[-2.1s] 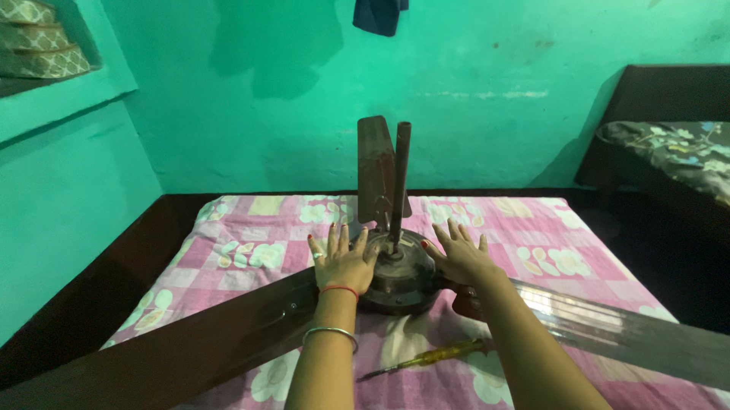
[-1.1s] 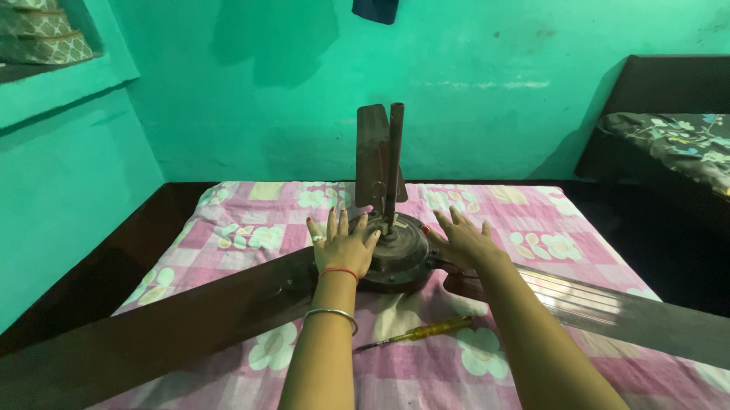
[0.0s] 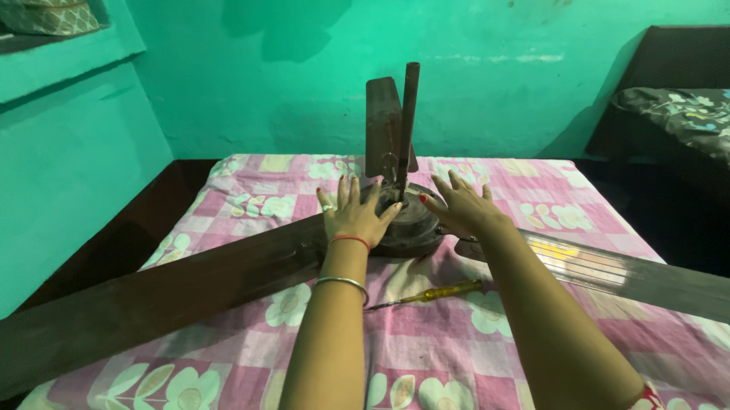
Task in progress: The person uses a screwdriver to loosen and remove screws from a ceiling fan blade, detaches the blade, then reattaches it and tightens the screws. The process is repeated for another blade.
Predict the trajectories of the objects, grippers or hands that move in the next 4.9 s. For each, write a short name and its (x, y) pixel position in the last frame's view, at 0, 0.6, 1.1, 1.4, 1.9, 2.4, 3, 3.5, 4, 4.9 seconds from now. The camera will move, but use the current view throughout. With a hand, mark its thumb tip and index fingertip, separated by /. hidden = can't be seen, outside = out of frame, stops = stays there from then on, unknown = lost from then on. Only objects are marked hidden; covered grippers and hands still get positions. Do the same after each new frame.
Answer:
left hand: (398, 206)/(377, 177) (293, 215)/(267, 193) (356, 206)/(331, 183) (406, 214)/(382, 188) (296, 181)/(350, 148) (281, 175)/(326, 152) (403, 224)/(378, 186) (381, 172)/(357, 141) (368, 175)/(350, 162) (368, 182)/(357, 173)
right hand: (427, 208)/(435, 174) (373, 196)/(410, 159) (441, 204)/(468, 176) (480, 214)/(506, 191) (536, 178)/(464, 158) (532, 145)/(469, 141) (418, 227)/(440, 191) (419, 170)/(436, 137) (421, 173)/(430, 157) (420, 182)/(418, 186)

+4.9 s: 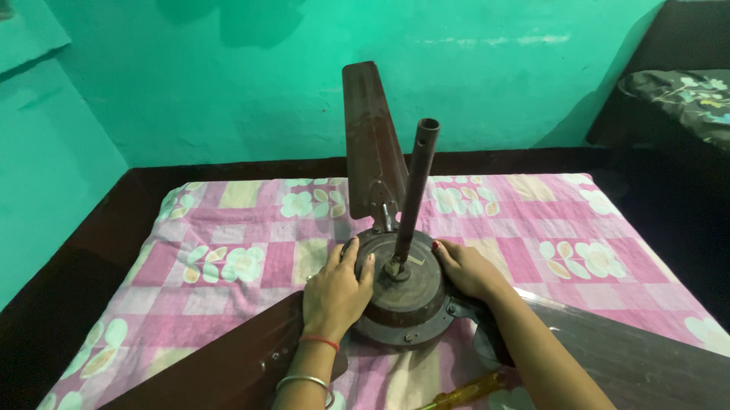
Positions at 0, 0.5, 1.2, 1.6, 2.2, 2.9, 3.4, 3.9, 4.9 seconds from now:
yellow-handled screwdriver: (447, 401) (447, 401) (447, 401) (458, 390) (411, 381) (335, 296) (357, 325) (365, 327) (464, 247)
left hand: (371, 259)/(355, 239) (355, 266)/(349, 270) (398, 315)/(392, 306) outside/(440, 397) (426, 396)/(432, 363) (343, 304)/(310, 271) (367, 325)/(340, 275) (381, 333)/(355, 281) (483, 262)/(476, 187)
right hand: (435, 245)/(431, 242) (440, 262)/(431, 249) (447, 274)/(438, 257) (450, 276)/(436, 259) (450, 276)/(437, 259) (451, 277)/(435, 254) (449, 276)/(433, 256) (451, 282)/(444, 256) (483, 368)/(454, 277)

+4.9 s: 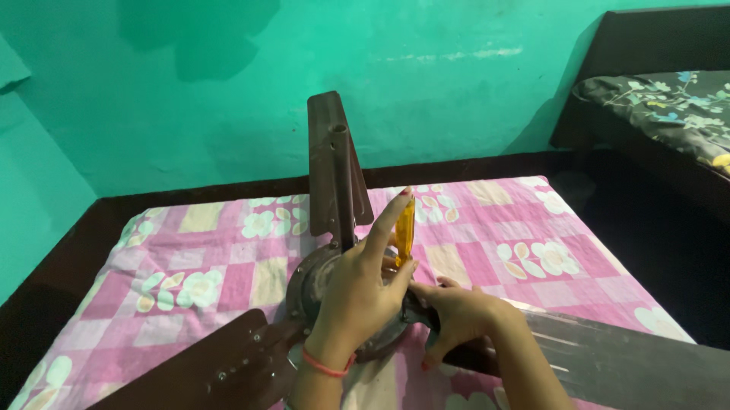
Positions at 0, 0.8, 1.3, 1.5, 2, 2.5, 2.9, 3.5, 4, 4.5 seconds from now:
left hand: (417, 266)/(401, 194) (426, 265)/(406, 194) (430, 265)/(415, 193) (432, 266)/(416, 193) (435, 257)/(423, 190) (435, 260)/(417, 195) (429, 252)/(419, 191) (432, 251)/(421, 194) (429, 246)/(417, 189) (432, 246)/(415, 195)
right hand: (432, 371)/(407, 283) (436, 376)/(416, 288) (437, 374)/(415, 291) (434, 375)/(414, 293) (451, 375)/(428, 304) (445, 370)/(429, 291) (424, 332)/(426, 295) (424, 326)/(423, 301) stops

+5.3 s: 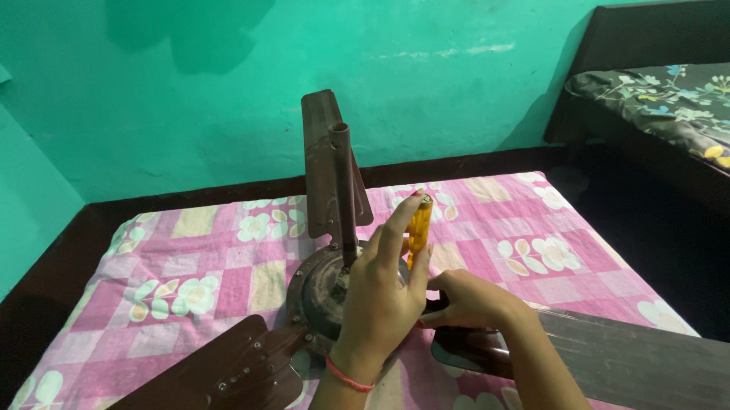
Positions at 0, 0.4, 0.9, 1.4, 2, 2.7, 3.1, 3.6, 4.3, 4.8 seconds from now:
right hand: (424, 326)/(423, 301) (420, 328)/(421, 300) (422, 328)/(421, 300) (431, 329)/(436, 313) stops

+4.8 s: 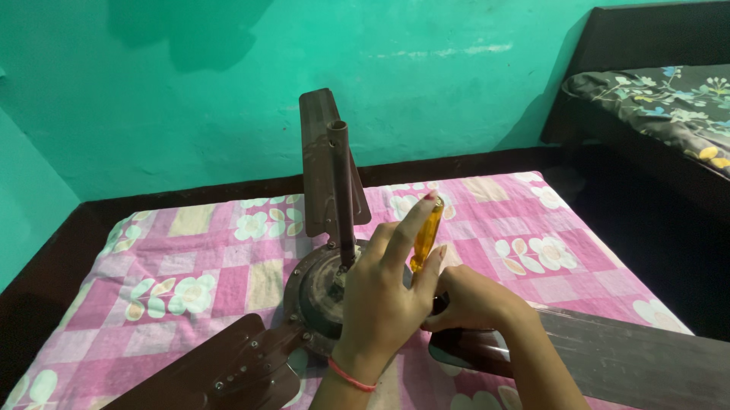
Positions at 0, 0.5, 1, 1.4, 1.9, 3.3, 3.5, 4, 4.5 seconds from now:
right hand: (428, 326)/(431, 310) (431, 326)/(435, 309) (430, 329)/(427, 306) (430, 326)/(434, 308) (432, 325)/(439, 309) (429, 329)/(422, 290) (429, 330)/(423, 293) (429, 327)/(421, 291) (428, 328)/(417, 287)

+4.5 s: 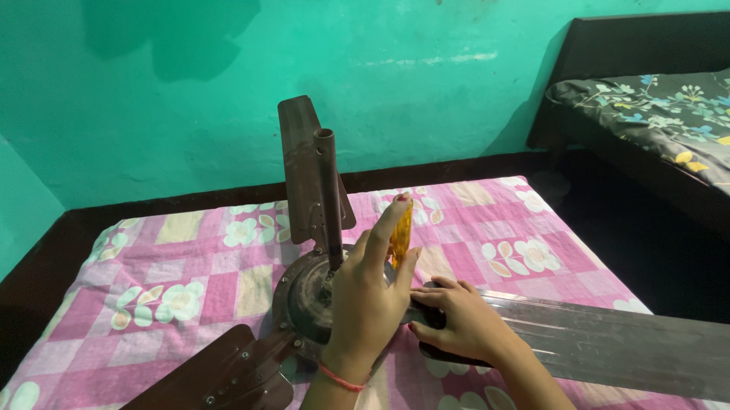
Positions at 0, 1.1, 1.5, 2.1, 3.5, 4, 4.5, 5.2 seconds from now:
yellow-handled screwdriver: (397, 260) (399, 262) (400, 263) (402, 276) (395, 266) (397, 264) (400, 264) (401, 256)
left hand: (419, 250)/(399, 200) (421, 253)/(401, 201) (423, 253)/(406, 203) (429, 254)/(413, 208) (414, 249)/(387, 212) (419, 246)/(394, 207) stops
right hand: (415, 332)/(404, 292) (414, 331)/(405, 294) (414, 331)/(407, 299) (405, 324)/(401, 302) (494, 274)/(499, 268) (423, 360)/(416, 289) (410, 340)/(410, 299) (427, 380)/(419, 289)

